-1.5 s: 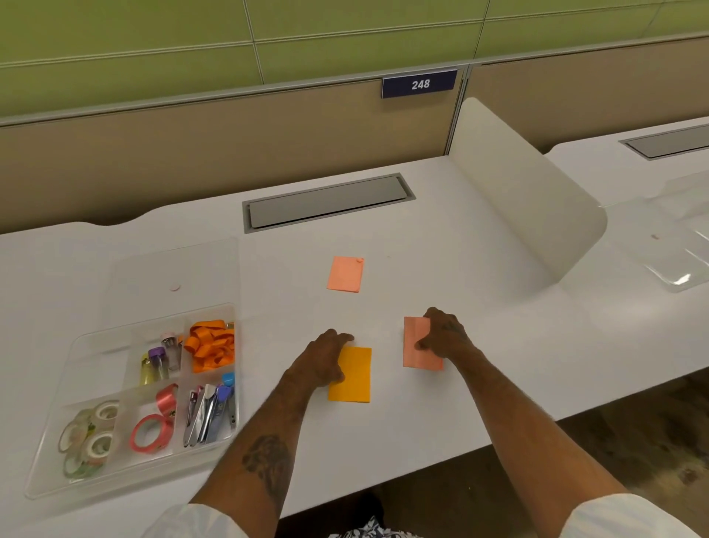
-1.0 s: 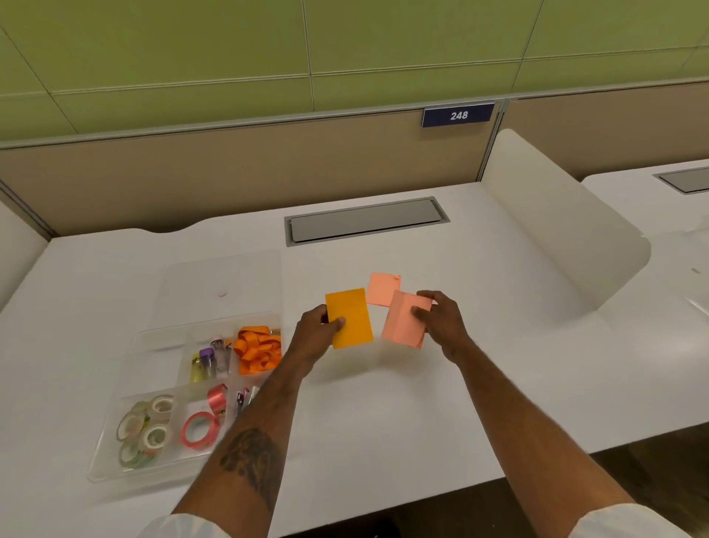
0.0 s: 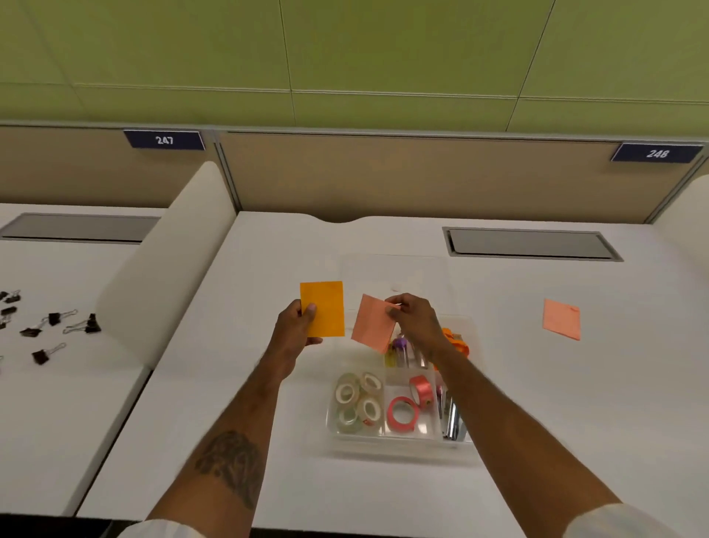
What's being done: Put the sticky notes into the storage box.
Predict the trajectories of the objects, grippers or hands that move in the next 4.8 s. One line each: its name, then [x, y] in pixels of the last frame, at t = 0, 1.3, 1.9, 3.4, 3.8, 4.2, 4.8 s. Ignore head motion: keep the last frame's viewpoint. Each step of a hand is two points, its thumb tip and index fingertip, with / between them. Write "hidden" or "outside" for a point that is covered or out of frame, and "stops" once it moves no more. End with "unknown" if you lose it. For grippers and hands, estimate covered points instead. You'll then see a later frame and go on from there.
yellow-orange sticky note pad: [322, 308] [365, 318] [361, 348] stops
salmon pink sticky note pad: [374, 323] [362, 352] hidden hidden hidden hidden hidden
left hand: [313, 304]/[314, 304] [365, 350]/[336, 312] [363, 364]/[335, 323] [564, 339]/[530, 306] [556, 349]/[525, 319] [556, 349]/[525, 320] [568, 342]/[533, 311]
right hand: [391, 309]/[386, 305] [381, 298]/[377, 296] [374, 333]/[370, 320] [574, 327]/[580, 311] [566, 325]/[574, 300] [569, 331]/[572, 308] [578, 310]/[586, 302]

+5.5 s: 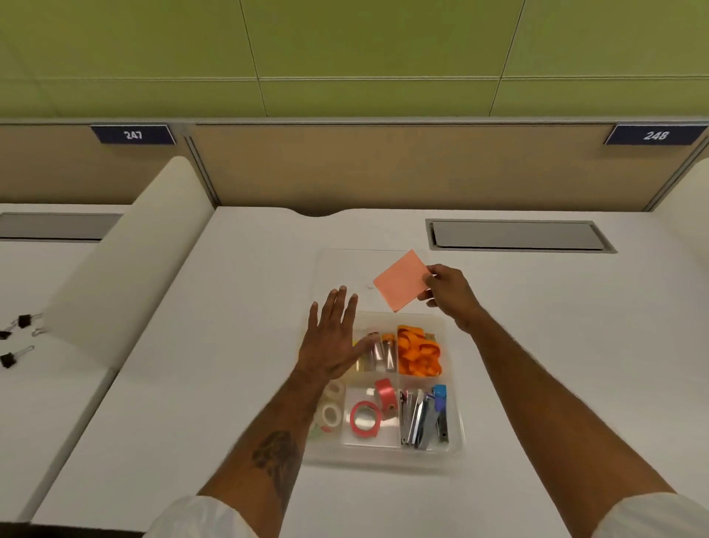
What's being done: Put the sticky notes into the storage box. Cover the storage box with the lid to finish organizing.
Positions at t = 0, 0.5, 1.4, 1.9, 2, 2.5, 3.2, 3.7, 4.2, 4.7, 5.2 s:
salmon pink sticky note pad with creased corner: [402, 281] [333, 323] [329, 349] stops
clear plastic lid with red dot: [369, 285] [369, 285] [369, 285] [369, 285] [369, 285] [369, 285] [369, 285] [370, 285] [372, 251] [373, 252] [367, 285]
left hand: [376, 336]/[352, 295] [317, 369]/[295, 328] [316, 371]/[296, 328] [316, 371]/[296, 326] [317, 367]/[297, 324] [338, 315]/[318, 277] [340, 274]/[317, 268] [333, 260]/[313, 269] [300, 221]/[307, 236] [285, 243]/[291, 241] [288, 288]/[291, 279]
right hand: [431, 275]/[424, 271] [351, 306]/[346, 302] [336, 331]/[339, 312] [358, 332]/[369, 310] [360, 330]/[376, 304] [394, 299]/[412, 271] [409, 284]/[425, 270] [415, 268]/[431, 269] [458, 224]/[428, 232] [456, 232]/[448, 222] [445, 298]/[440, 289]

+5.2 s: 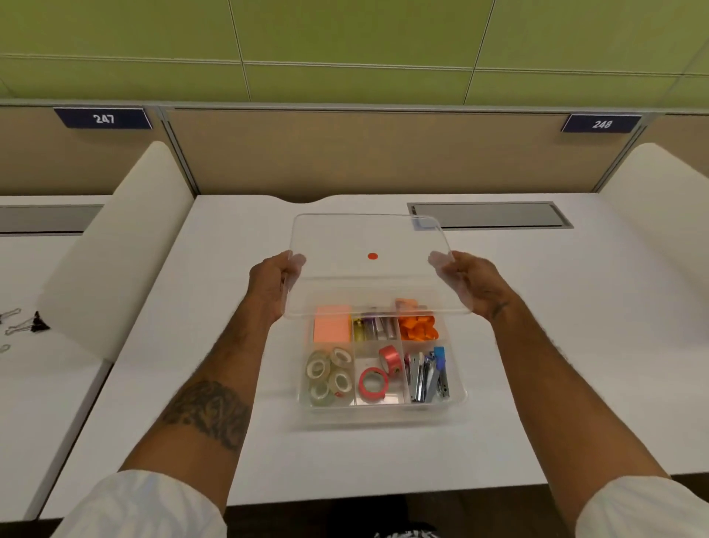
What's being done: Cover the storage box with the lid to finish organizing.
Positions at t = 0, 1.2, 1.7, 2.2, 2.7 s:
clear plastic lid with red dot: [372, 258] [379, 340] stops
left hand: [298, 264]/[300, 256] [303, 342]/[297, 333] [301, 338]/[306, 324] [302, 286]/[302, 307] [302, 284]/[309, 306]
right hand: [445, 266]/[438, 259] [458, 335]/[451, 339] [452, 327]/[446, 318] [442, 287]/[436, 302] [440, 286]/[432, 290]

